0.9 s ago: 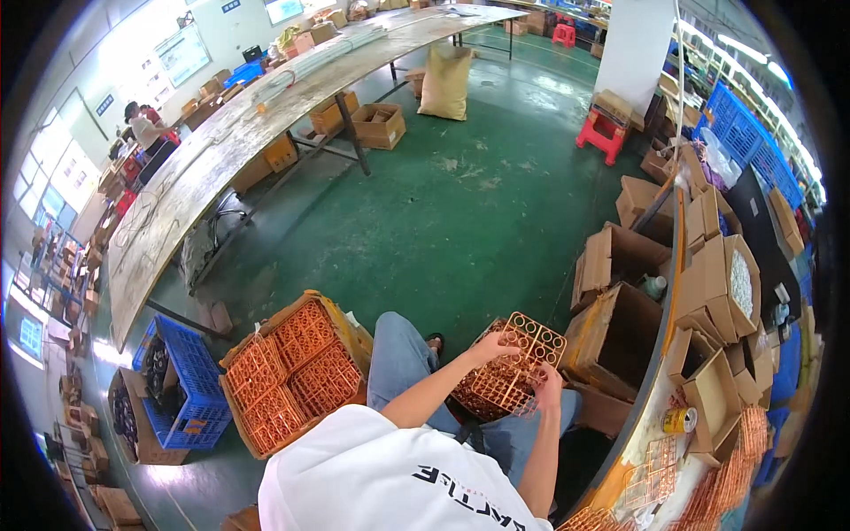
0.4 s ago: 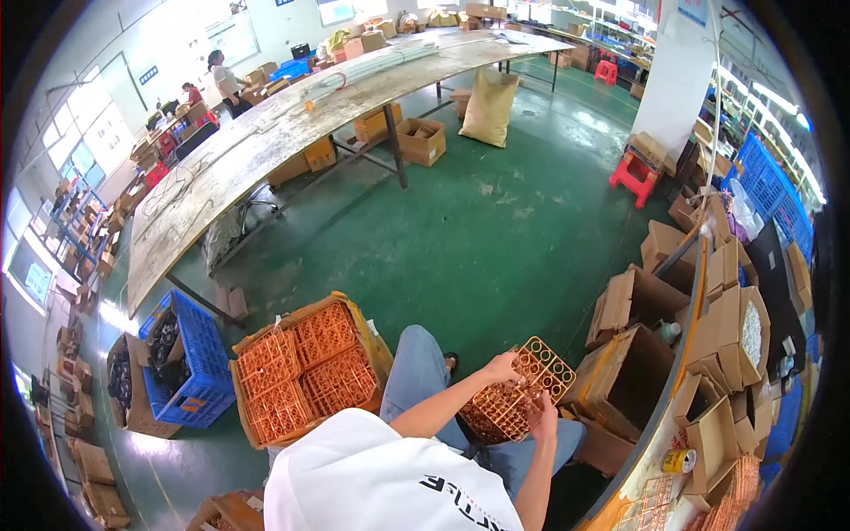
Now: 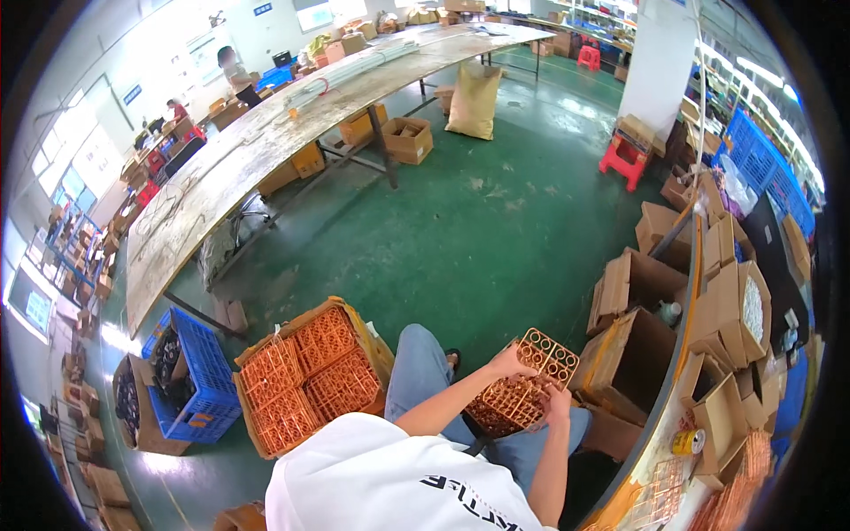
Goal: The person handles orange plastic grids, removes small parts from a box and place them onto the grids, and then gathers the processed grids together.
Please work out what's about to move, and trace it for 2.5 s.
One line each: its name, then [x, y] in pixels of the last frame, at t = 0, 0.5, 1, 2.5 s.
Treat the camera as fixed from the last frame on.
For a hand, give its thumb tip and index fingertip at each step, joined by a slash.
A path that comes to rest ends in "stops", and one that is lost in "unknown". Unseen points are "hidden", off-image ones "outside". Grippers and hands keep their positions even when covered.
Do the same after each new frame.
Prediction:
right hand: [545, 381]/[543, 376] [555, 374]/[556, 366] [564, 375]/[559, 370] [554, 378]/[551, 372]

